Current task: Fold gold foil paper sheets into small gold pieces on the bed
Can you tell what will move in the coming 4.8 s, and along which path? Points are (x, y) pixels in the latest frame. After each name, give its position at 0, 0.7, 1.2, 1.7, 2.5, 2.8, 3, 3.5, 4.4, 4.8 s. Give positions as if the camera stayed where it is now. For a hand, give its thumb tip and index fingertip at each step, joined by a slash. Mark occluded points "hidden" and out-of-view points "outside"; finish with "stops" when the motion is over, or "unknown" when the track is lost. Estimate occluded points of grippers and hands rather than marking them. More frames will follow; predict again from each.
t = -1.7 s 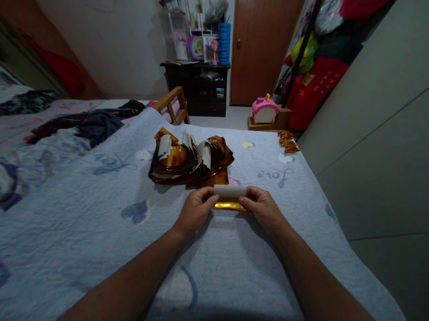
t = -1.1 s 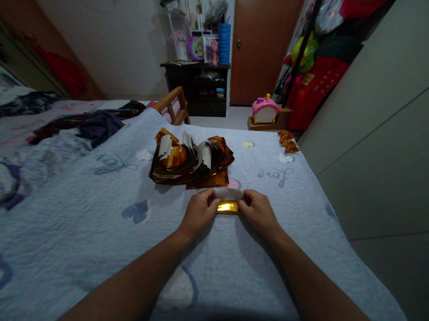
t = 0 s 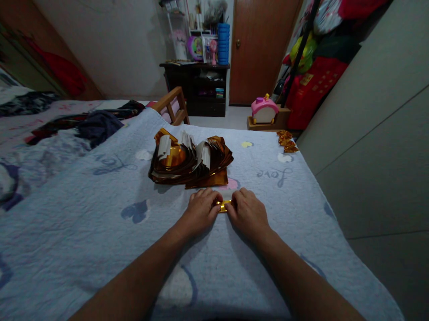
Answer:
left hand: (219, 205)/(221, 204) (215, 209)/(219, 202) (215, 209)/(219, 202) (213, 208)/(218, 206) (224, 213)/(227, 206) (225, 211)/(228, 209) (225, 211)/(228, 209) (222, 205)/(225, 207) (227, 213)/(231, 211) (227, 213)/(230, 213)
right hand: (229, 202)/(232, 204) (227, 207)/(236, 196) (241, 206)/(248, 183) (237, 212)/(232, 201) (239, 201)/(237, 188) (238, 201)/(235, 190) (240, 201)/(235, 194) (246, 204)/(236, 198) (237, 215)/(232, 217) (235, 215)/(233, 219)

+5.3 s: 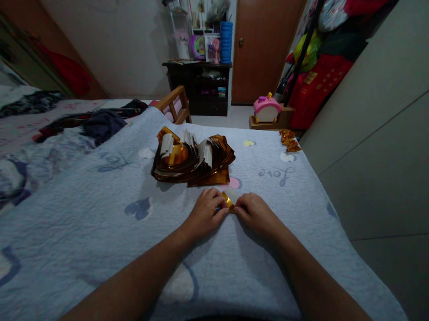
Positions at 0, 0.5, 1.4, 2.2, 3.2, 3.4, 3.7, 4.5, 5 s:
left hand: (227, 209)/(225, 211) (227, 208)/(224, 211) (227, 207)/(224, 208) (226, 208)/(224, 208) (226, 207)/(225, 208) (226, 208)/(224, 209) (224, 208)/(225, 198) (227, 209)/(223, 198) (232, 204)/(227, 186)
right hand: (237, 207)/(236, 213) (237, 208)/(237, 212) (237, 207)/(237, 209) (233, 208)/(237, 208) (241, 209)/(234, 199) (245, 203)/(239, 195) (240, 202)/(238, 191) (235, 205)/(233, 190) (230, 203)/(235, 192)

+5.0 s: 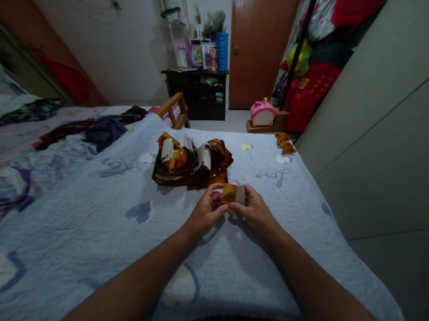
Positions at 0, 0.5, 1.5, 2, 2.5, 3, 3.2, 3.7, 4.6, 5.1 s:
gold foil paper sheet: (232, 195) (233, 209) (232, 215) stops
left hand: (231, 205)/(226, 188) (228, 205)/(229, 196) (228, 208)/(232, 207) (229, 209)/(230, 208) (230, 210)/(233, 207) (232, 211)/(235, 209) stops
right hand: (229, 204)/(233, 194) (238, 197)/(237, 199) (238, 203)/(236, 203) (238, 206)/(235, 209) (237, 208)/(234, 213) (238, 210)/(233, 215) (241, 209)/(235, 214) (238, 210)/(237, 216) (239, 212)/(237, 218) (240, 204)/(239, 209)

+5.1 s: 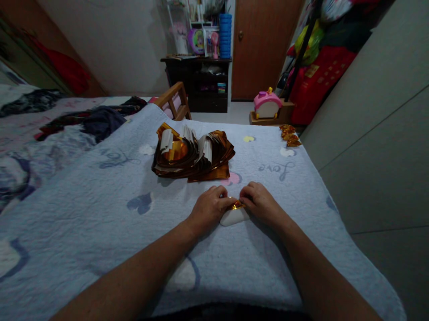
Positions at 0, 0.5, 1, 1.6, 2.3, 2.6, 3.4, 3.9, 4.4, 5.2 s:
right hand: (242, 197)/(241, 202) (241, 201)/(240, 203) (240, 201)/(239, 204) (239, 206)/(239, 203) (239, 202)/(237, 208) (238, 203)/(236, 209) (239, 206)/(234, 211) (240, 205)/(236, 204) (239, 204)/(233, 205) (243, 201)/(233, 203)

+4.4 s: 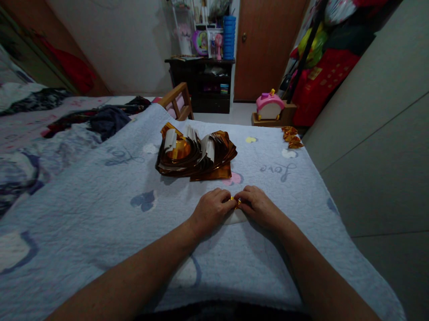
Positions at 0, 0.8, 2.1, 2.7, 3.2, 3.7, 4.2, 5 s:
left hand: (235, 207)/(235, 204) (237, 210)/(241, 205) (236, 211)/(240, 207) (236, 209)/(239, 207) (234, 209)/(239, 206) (227, 202)/(225, 197) (233, 209)/(230, 207) (235, 208)/(234, 194)
right hand: (240, 204)/(234, 205) (244, 201)/(234, 203) (258, 207)/(248, 212) (242, 199)/(233, 180) (250, 200)/(240, 181) (241, 204)/(238, 206) (239, 203)/(237, 201) (236, 198)/(237, 206)

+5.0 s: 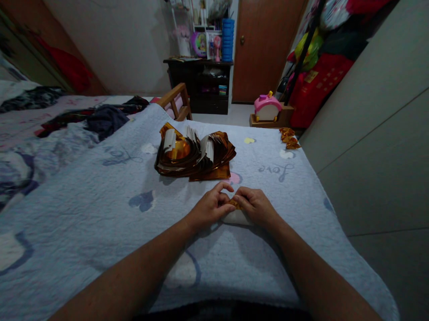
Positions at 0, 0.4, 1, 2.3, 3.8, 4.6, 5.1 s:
gold foil paper sheet: (235, 211) (233, 200) (234, 206) (228, 204) stops
left hand: (235, 208)/(233, 194) (231, 197)/(229, 190) (229, 201)/(235, 198) (227, 203)/(233, 199) (224, 208)/(231, 209) stops
right hand: (235, 197)/(237, 206) (239, 193)/(236, 197) (239, 196)/(241, 196) (226, 217)/(229, 212) (232, 208)/(232, 211) stops

